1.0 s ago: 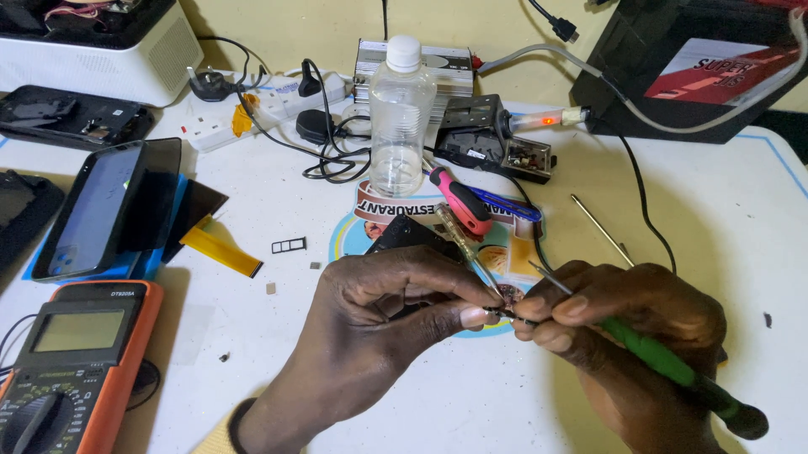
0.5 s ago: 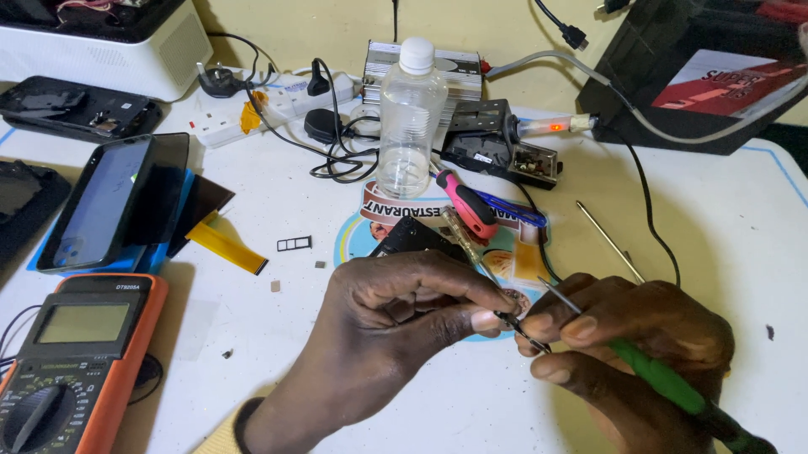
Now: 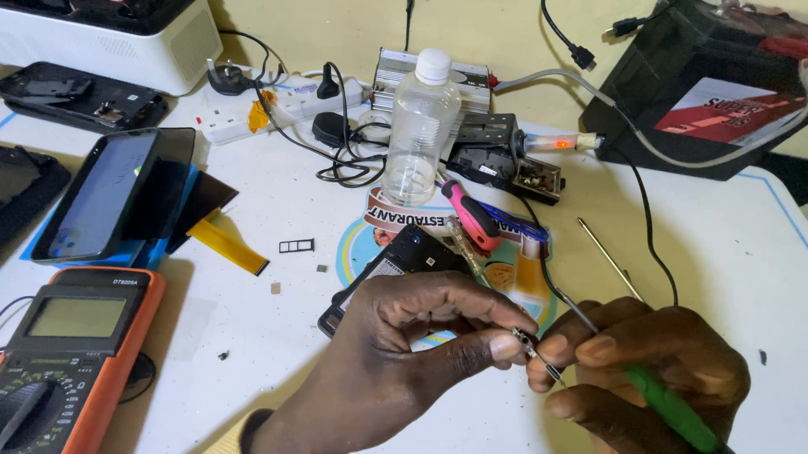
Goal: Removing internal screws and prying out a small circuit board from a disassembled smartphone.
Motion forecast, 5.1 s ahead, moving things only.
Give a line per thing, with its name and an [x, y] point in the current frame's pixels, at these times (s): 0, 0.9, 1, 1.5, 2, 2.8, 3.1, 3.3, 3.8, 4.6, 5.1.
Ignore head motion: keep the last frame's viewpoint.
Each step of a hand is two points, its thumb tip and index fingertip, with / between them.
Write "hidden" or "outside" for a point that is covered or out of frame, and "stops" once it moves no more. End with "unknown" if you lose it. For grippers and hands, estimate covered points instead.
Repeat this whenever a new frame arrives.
small blue circuit board: [539, 357] [512, 354] [527, 328] [525, 345] [529, 349] [541, 348] [546, 349] [549, 350] [549, 351] [548, 347] [545, 344]
green-handled screwdriver: [656, 397] [636, 378] [644, 369] [659, 386] [666, 384] [674, 379] [676, 381] [676, 382] [674, 384] [661, 373] [664, 375]
left hand: [515, 344]/[524, 334] [505, 332]/[502, 290] [515, 332]/[518, 305] [523, 391]/[551, 308] [525, 390]/[547, 309] [531, 372]/[545, 332] [529, 364]/[549, 335] [529, 362]/[551, 332] [527, 360]/[549, 330] [528, 362]/[538, 329] [522, 349]/[538, 324]
right hand: [558, 411]/[592, 352] [541, 359]/[578, 329] [552, 349]/[592, 317] [564, 375]/[606, 336] [559, 374]/[620, 337] [576, 370]/[634, 333] [578, 366]/[632, 335] [578, 365]/[631, 339] [581, 371]/[628, 339] [575, 363]/[618, 333] [576, 365]/[623, 331]

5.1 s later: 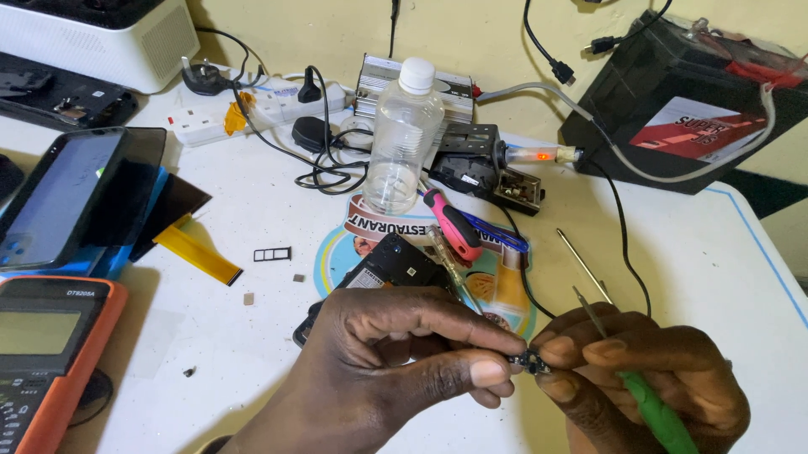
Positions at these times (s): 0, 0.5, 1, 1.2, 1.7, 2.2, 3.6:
small blue circuit board: [524, 361] [522, 361] [521, 364] [519, 359] [476, 307] [486, 324] [488, 331]
green-handled screwdriver: [640, 392] [641, 398] [639, 400] [637, 395] [620, 406] [598, 415] [607, 404]
left hand: [501, 367]/[517, 341] [495, 363]/[520, 339] [496, 360]/[518, 339] [495, 367]/[513, 340] [461, 322]/[449, 298] [475, 334]/[482, 289] [474, 340]/[495, 299]
right hand: [554, 381]/[601, 347] [549, 385]/[601, 357] [555, 394]/[595, 357] [557, 393]/[597, 353] [587, 380]/[555, 323] [547, 379]/[560, 383] [559, 382]/[554, 364]

